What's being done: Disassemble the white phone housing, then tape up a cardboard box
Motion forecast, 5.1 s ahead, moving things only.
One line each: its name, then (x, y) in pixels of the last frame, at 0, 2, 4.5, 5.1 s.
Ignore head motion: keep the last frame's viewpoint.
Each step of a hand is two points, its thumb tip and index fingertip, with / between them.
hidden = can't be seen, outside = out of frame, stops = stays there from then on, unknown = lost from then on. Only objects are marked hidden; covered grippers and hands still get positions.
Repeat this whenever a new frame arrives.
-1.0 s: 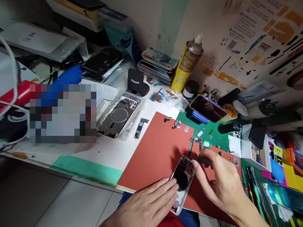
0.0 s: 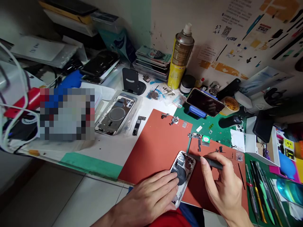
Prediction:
white phone housing: (181, 178) (156, 174) (172, 175) (176, 176)
dark grey precision screwdriver: (211, 163) hidden (223, 187) (210, 174)

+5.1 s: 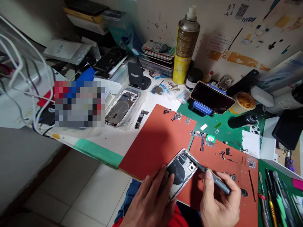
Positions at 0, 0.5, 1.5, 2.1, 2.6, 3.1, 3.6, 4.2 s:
dark grey precision screwdriver: (211, 177) (212, 177) (210, 181) (211, 176) (212, 174) (212, 174) (214, 174) (219, 177)
left hand: (168, 196)/(173, 178) (166, 194)/(174, 177) (167, 194)/(173, 176) (166, 194)/(173, 176) (167, 196)/(174, 179) (168, 194)/(173, 176) (170, 195)/(172, 176) (167, 181)/(175, 169)
right hand: (206, 174)/(218, 173) (205, 173)/(216, 173) (202, 173)/(211, 173) (207, 172)/(215, 170) (206, 169)/(215, 169) (207, 172)/(215, 170) (211, 168)/(219, 169) (223, 175)/(226, 174)

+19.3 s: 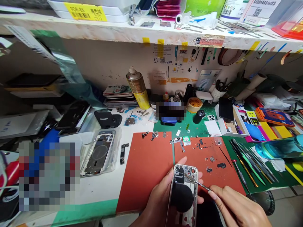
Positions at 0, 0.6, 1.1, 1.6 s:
left hand: (176, 165)/(178, 161) (177, 164)/(184, 161) (180, 170)/(184, 162) (177, 168)/(179, 159)

